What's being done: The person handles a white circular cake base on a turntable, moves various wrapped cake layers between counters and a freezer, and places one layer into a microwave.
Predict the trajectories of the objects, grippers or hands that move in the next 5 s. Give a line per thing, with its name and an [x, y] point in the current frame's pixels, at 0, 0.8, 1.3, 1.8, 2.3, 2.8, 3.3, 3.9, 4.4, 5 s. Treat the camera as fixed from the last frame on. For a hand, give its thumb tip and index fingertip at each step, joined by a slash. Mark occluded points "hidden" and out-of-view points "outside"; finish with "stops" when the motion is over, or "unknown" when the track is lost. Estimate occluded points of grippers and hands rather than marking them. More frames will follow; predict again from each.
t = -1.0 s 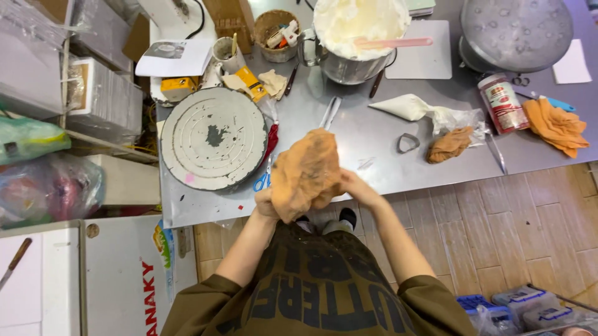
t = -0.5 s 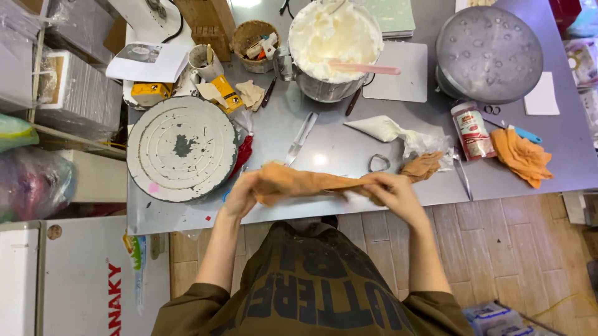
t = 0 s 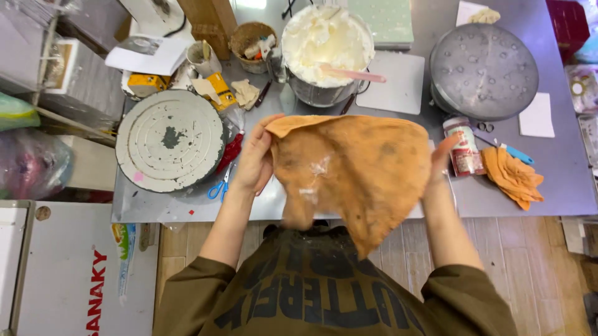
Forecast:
stained orange cloth: [353, 173] [316, 176] [315, 189] stops
clean orange cloth: [512, 176] [512, 176] [512, 176] [512, 176] [518, 178] [553, 143] [334, 153] [218, 199] [180, 171] [197, 186]
left hand: [272, 143]/[282, 138] [256, 162]/[267, 156] [269, 191]/[269, 184] [287, 200]/[289, 192] [356, 198]/[359, 192] [346, 190]/[348, 181] [319, 149]/[330, 139] [198, 186]/[199, 168] [175, 184]/[175, 159] [203, 176]/[203, 172]
right hand: [453, 144]/[397, 133] [381, 168]/[373, 168] [316, 136]/[319, 116] [337, 126]/[337, 118] [494, 161]/[511, 156] [593, 126]/[591, 130] [380, 152]/[381, 141] [215, 166]/[217, 165] [221, 147]/[215, 153] [195, 174]/[209, 180]

